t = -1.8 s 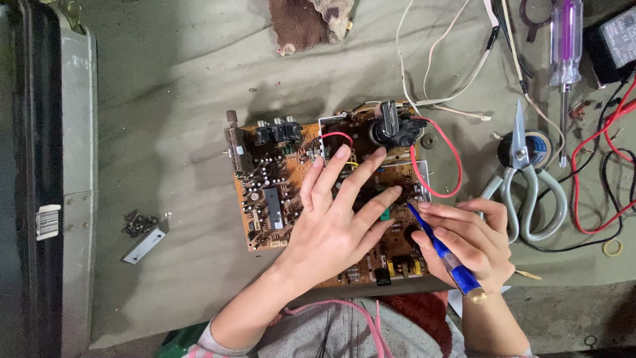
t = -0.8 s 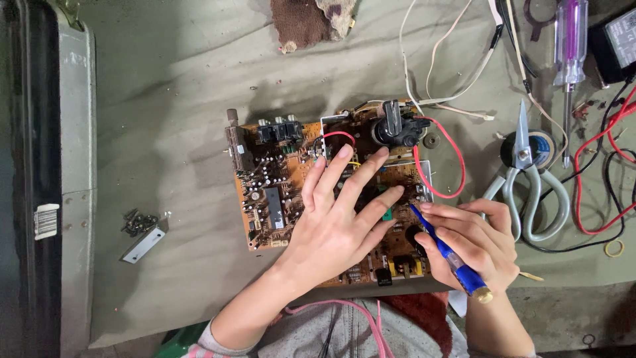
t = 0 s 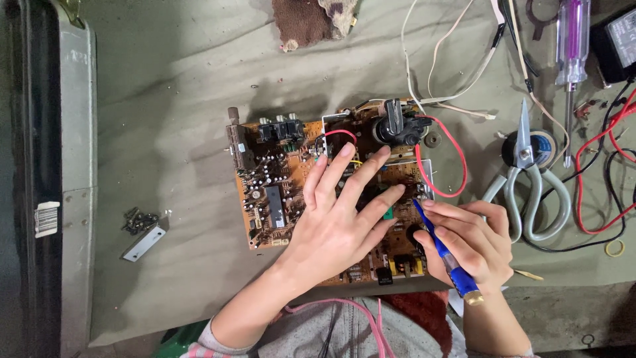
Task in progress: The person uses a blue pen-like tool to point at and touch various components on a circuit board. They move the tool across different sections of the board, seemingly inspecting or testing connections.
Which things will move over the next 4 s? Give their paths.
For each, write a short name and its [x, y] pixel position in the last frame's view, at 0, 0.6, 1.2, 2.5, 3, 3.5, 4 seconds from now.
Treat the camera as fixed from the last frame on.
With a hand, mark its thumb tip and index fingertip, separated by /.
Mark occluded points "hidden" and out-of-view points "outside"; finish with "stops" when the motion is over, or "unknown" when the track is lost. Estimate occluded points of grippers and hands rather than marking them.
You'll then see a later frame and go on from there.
blue pen-like tester screwdriver: [448, 259] [450, 260] [448, 255] [498, 242] [516, 265] [536, 274] [536, 276]
left hand: [392, 211]/[398, 187] [393, 211]/[399, 188] [392, 211]/[398, 187] [395, 197]/[383, 216] [389, 169]/[417, 188] [436, 247]/[430, 239] [406, 190]/[405, 195]
right hand: [415, 233]/[439, 234] [422, 233]/[440, 236] [418, 231]/[438, 231] [469, 221]/[491, 221] [486, 240]/[503, 243] [497, 247]/[524, 252] [498, 247]/[518, 248]

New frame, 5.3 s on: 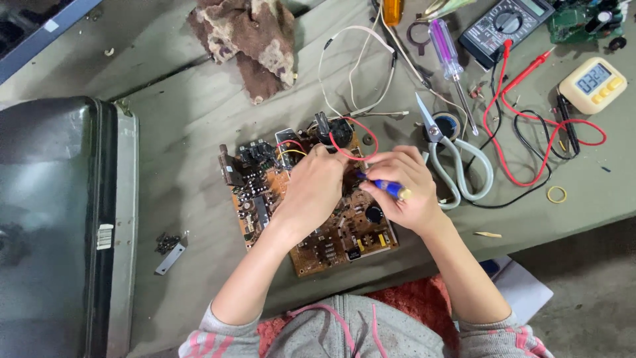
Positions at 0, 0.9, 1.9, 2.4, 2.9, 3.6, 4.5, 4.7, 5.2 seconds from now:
blue pen-like tester screwdriver: [385, 185] [374, 175] [395, 180] [403, 184] [396, 194] [378, 185] [379, 181] [379, 180] [385, 181]
left hand: [340, 165]/[346, 168] [330, 180]/[344, 160] [333, 178]/[345, 160] [333, 183]/[343, 162] [328, 207]/[333, 196] [343, 182]/[343, 178] [349, 188]/[346, 180] [348, 188]/[345, 180] [349, 183]/[343, 187]
right hand: [362, 182]/[367, 178] [349, 176]/[362, 173] [365, 176]/[375, 173] [379, 182]/[387, 180] [373, 188]/[380, 189] [354, 185]/[363, 180] [352, 179]/[365, 175] [352, 177]/[364, 174] [360, 178]/[369, 180]

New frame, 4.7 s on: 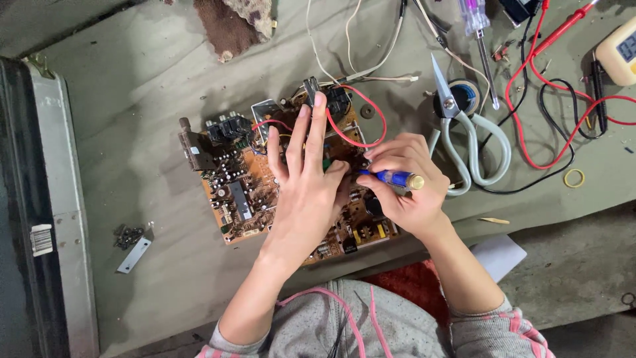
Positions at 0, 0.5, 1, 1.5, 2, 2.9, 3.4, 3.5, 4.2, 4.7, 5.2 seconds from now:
blue pen-like tester screwdriver: [391, 177] [397, 178] [403, 190] [389, 184] [391, 191] [405, 197] [434, 238] [435, 265] [398, 261] [381, 248] [413, 307]
brown circuit board: [292, 180] [292, 180] [292, 180] [292, 180] [292, 180] [292, 180] [292, 180] [292, 180] [292, 180] [300, 197] [307, 216]
left hand: [346, 178]/[342, 169] [349, 175]/[341, 180] [351, 175]/[348, 174] [347, 163]/[344, 168] [338, 165]/[337, 174] [339, 163]/[335, 174] [288, 234]/[290, 228] [283, 248]/[280, 242] [313, 278]/[273, 226] [313, 305]/[277, 248] [303, 345]/[275, 322]
right hand: [356, 173]/[370, 168] [366, 174]/[377, 175] [375, 181]/[381, 181] [365, 179]/[374, 178] [366, 187]/[376, 180] [381, 189]/[391, 185] [400, 218]/[429, 221] [394, 257]/[423, 246] [344, 279]/[386, 256] [342, 243]/[372, 240] [374, 286]/[402, 306]

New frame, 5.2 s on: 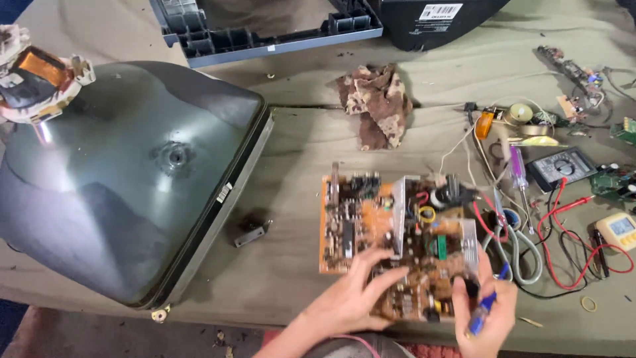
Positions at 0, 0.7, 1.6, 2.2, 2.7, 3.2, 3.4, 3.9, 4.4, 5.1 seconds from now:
blue pen-like tester screwdriver: [488, 301] [476, 239] [443, 262] [431, 247] [432, 245] [462, 236] [456, 215] [437, 201] [436, 201] [435, 197]
brown circuit board: [399, 247] [369, 212] [367, 205] stops
left hand: [392, 322]/[403, 271] [380, 284]/[375, 211] [401, 221]/[403, 218] [404, 217]/[409, 211] [399, 223]/[410, 214] [393, 202]/[404, 189] [390, 208]/[405, 185] [392, 210]/[405, 186] [387, 208]/[407, 187] [385, 208]/[406, 187]
right hand: [461, 284]/[479, 300] [479, 233]/[466, 216] [432, 242]/[430, 254] [421, 230]/[422, 239] [418, 225]/[420, 234] [442, 226]/[456, 230] [431, 218]/[443, 212] [420, 190]/[437, 204] [418, 193]/[432, 203] [411, 200]/[414, 191]

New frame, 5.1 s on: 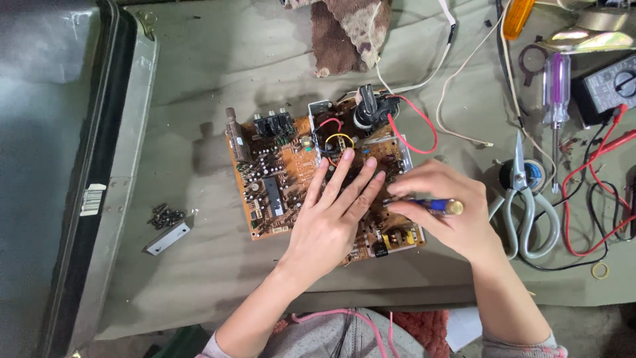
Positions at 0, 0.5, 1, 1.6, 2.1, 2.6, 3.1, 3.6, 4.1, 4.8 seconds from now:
blue pen-like tester screwdriver: [427, 204] [423, 204] [421, 213] [427, 200] [426, 197] [430, 200] [445, 200] [448, 199] [441, 195] [442, 198]
left hand: [350, 205]/[382, 174] [355, 211]/[382, 176] [354, 206]/[385, 177] [356, 205]/[388, 176] [355, 205]/[389, 173] [357, 205]/[392, 173] stops
right hand: [388, 207]/[393, 193] [416, 178]/[409, 221] [407, 194]/[394, 235] [440, 163]/[404, 206] [445, 159]/[395, 179] [439, 175]/[390, 181] [457, 182]/[443, 193] [458, 181]/[445, 190] [445, 172]/[432, 181] [457, 180]/[444, 191]

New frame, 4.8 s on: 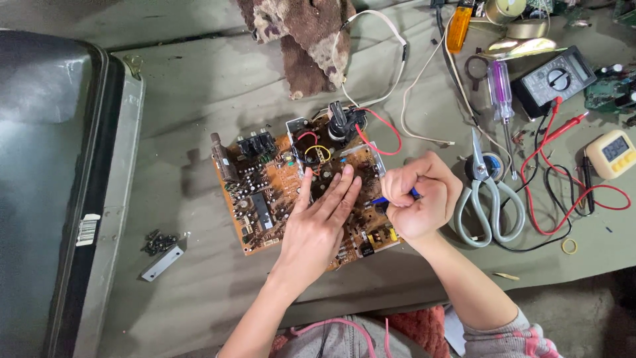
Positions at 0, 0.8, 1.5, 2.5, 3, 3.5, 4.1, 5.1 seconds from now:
blue pen-like tester screwdriver: [403, 195] [480, 217] [496, 290] [420, 285] [360, 269] [363, 268] [418, 271] [427, 232]
left hand: [333, 214]/[362, 179] [324, 222]/[359, 183] [332, 224]/[364, 186] [325, 247]/[316, 231] [293, 234]/[304, 225] [294, 234]/[308, 224] [329, 223]/[329, 227] [354, 217]/[355, 226]
right hand: [414, 177]/[404, 188] [484, 210]/[483, 214] [486, 258]/[477, 246] [401, 284]/[410, 277] [354, 265]/[358, 274] [358, 262]/[361, 268] [403, 270]/[411, 271] [420, 228]/[415, 224]

